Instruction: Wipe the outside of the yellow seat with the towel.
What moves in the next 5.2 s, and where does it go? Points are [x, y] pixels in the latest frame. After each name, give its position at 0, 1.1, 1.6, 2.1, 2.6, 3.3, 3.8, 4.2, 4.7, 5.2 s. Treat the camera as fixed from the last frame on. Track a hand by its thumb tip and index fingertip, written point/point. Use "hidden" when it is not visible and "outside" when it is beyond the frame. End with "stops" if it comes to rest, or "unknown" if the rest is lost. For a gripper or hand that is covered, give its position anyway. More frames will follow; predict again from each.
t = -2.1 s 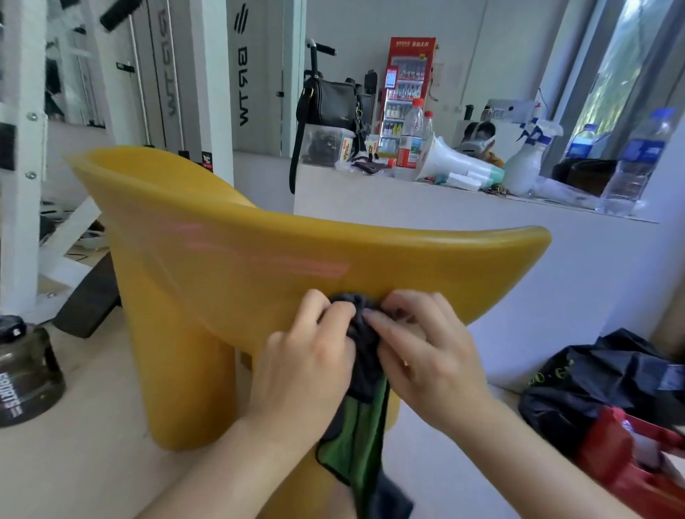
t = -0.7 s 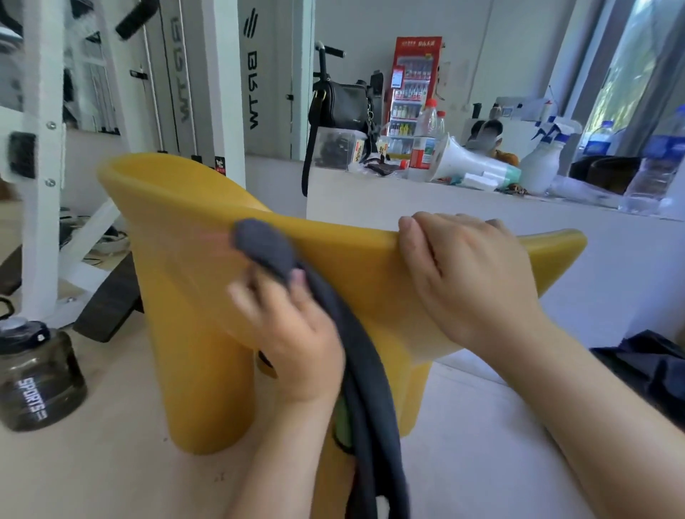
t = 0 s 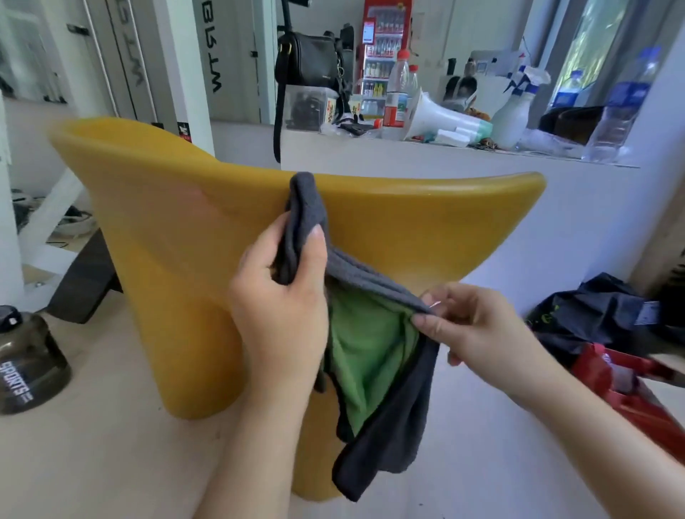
grey and green towel: [369, 348] [385, 345] [337, 297] [297, 267] [287, 284] [296, 293] [320, 290] [367, 319] [321, 328] [332, 335]
left hand: [313, 227]/[311, 208] [362, 282]/[347, 243] [271, 235]/[241, 208] [362, 262]/[305, 215] [371, 268]/[330, 205] [294, 218]/[283, 204] [390, 224]/[406, 206] [375, 247]/[362, 174] [337, 245]/[355, 198] [210, 153]/[246, 155]
right hand: [412, 318]/[418, 318] [420, 246]/[392, 229] [355, 151]/[395, 201] [255, 210]/[311, 167] [284, 198]/[296, 172] [433, 162]/[460, 198] [435, 194]/[422, 198] [406, 223]/[398, 214] [327, 292]/[342, 210] [293, 302]/[285, 298]

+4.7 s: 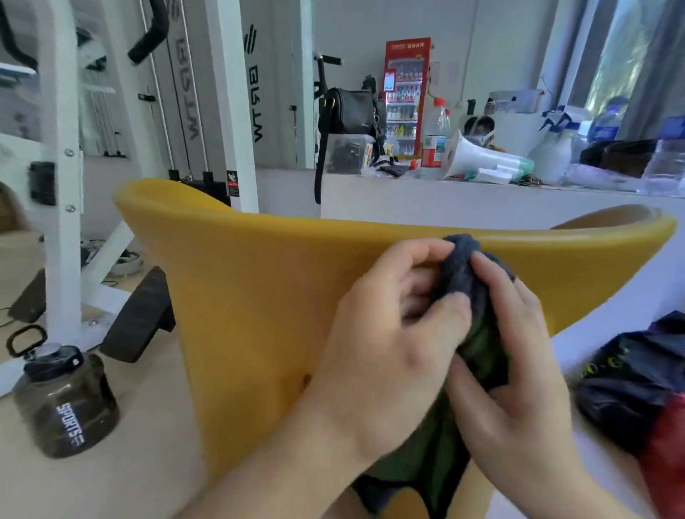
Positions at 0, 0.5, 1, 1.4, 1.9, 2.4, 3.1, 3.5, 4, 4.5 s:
grey and green towel: [444, 391] [420, 389] [421, 405] [379, 379] [355, 384] [378, 399] [413, 462] [371, 443] [275, 454] [347, 451]
left hand: [470, 305]/[485, 256] [315, 210]/[342, 209] [315, 202]/[340, 203] [305, 202]/[336, 207] [252, 206]/[272, 214] [248, 303]/[281, 287] [328, 450]/[350, 397] [333, 429]/[352, 397] [289, 426]/[272, 367] [337, 368]/[317, 358]
right hand: [428, 346]/[451, 263] [376, 352]/[364, 347] [375, 355]/[384, 359] [346, 316]/[349, 319] [333, 320]/[335, 322] [353, 320]/[362, 332] [391, 400]/[367, 384] [396, 395]/[373, 387] [304, 389]/[288, 375] [371, 413]/[342, 377]

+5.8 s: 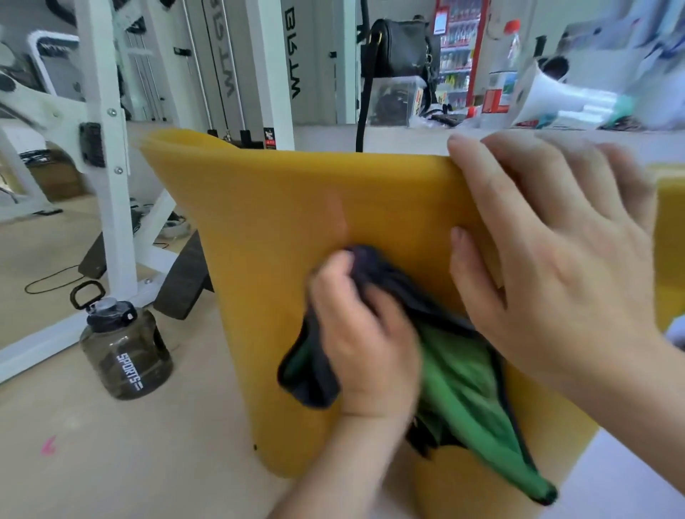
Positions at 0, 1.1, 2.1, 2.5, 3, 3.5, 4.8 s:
grey and green towel: [428, 364] [315, 311] [381, 354] [269, 325] [457, 359] [393, 383] [272, 407]
yellow plastic chair: [412, 294] [398, 299] [431, 300] [435, 301] [446, 314] stops
left hand: [357, 280]/[350, 250] [221, 192]/[206, 167] [313, 210]/[305, 180] [247, 197]/[244, 167] [395, 191]/[425, 187] [247, 138]/[287, 159] [211, 276]/[221, 259]
right hand: [468, 223]/[475, 140] [415, 273]/[374, 238] [429, 130]/[478, 197] [598, 152]/[579, 198] [369, 245]/[402, 122] [312, 279]/[316, 268] [243, 278]/[228, 276]

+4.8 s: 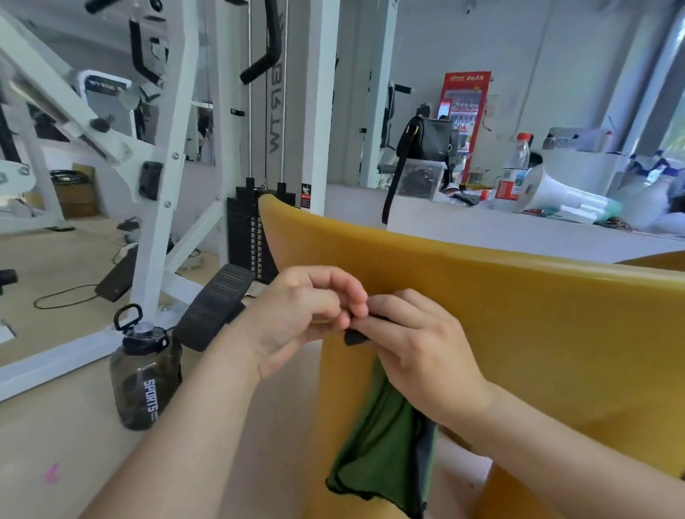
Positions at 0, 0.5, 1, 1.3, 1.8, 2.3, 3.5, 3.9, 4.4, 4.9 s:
grey and green towel: [387, 428] [380, 365] [357, 414] [337, 458] [417, 433] [370, 321] [412, 360] [509, 381] [548, 393] [622, 355]
yellow plastic chair: [498, 358] [498, 358] [498, 358] [498, 358] [498, 358] [498, 358] [498, 358] [498, 358] [479, 365] [413, 347]
left hand: [345, 316]/[369, 305] [320, 245]/[318, 247] [300, 365]/[314, 340] [288, 388]/[276, 375] [392, 356]/[397, 326] [408, 293]/[411, 269] [464, 285]/[463, 274] [443, 240]/[458, 259] [443, 241]/[419, 247] [574, 287]/[548, 288]
right hand: [365, 320]/[347, 317] [453, 242]/[444, 236] [454, 296]/[439, 268] [420, 326]/[417, 307] [467, 290]/[458, 300] [442, 255]/[461, 271] [504, 260]/[479, 256] [493, 304]/[479, 222] [568, 267]/[561, 239] [682, 257]/[643, 236]

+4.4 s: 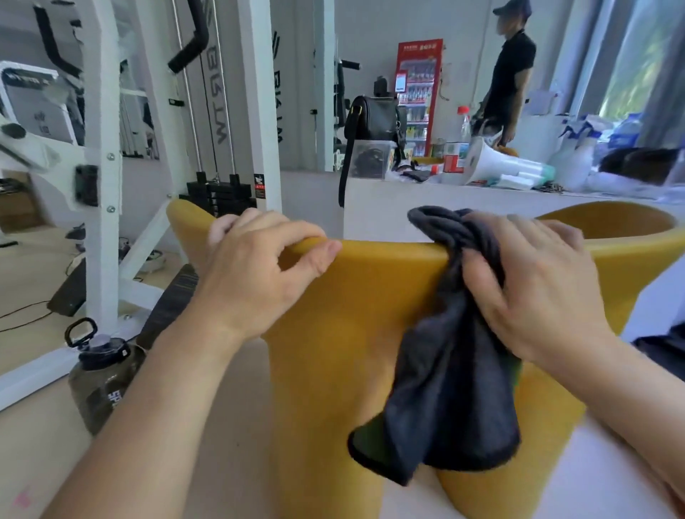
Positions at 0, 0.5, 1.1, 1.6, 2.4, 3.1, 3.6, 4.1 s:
grey and green towel: [449, 358] [523, 315] [454, 333] [426, 373] [359, 385] [452, 338] [390, 428] [349, 360]
yellow plastic chair: [417, 337] [364, 327] [354, 329] [359, 329] [378, 324] [373, 317] stops
left hand: [341, 234]/[332, 239] [452, 266]/[441, 267] [303, 221]/[262, 281] [284, 204]/[265, 277] [364, 270]/[359, 298] [463, 279]/[461, 263] [342, 462]/[363, 385] [336, 394]/[367, 357]
right hand: [458, 245]/[458, 218] [561, 225]/[538, 206] [484, 249]/[475, 223] [451, 254]/[449, 226] [399, 270]/[393, 224] [481, 320]/[488, 290] [370, 394]/[363, 410] [369, 335]/[371, 273]

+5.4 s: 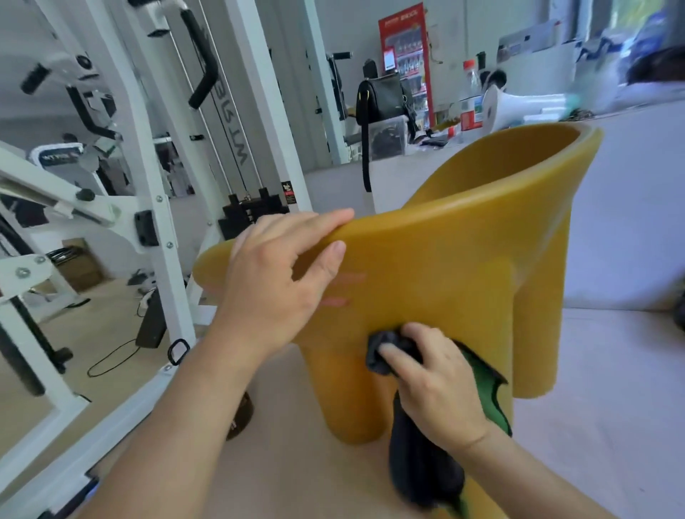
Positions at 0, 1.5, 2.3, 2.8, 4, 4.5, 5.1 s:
grey and green towel: [433, 417] [495, 299] [594, 402] outside [579, 504] outside outside
yellow plastic chair: [428, 289] [399, 310] [418, 310] [429, 315] [435, 302] stops
left hand: [344, 237]/[355, 201] [464, 208]/[435, 225] [580, 195]/[556, 212] [621, 180]/[510, 260] [553, 483]/[536, 433] [627, 480]/[651, 494] [575, 411]/[606, 417]
right hand: [407, 349]/[388, 334] [513, 200]/[516, 172] [556, 296]/[571, 272] [614, 215]/[619, 169] [531, 424]/[504, 414] outside/[624, 495] outside

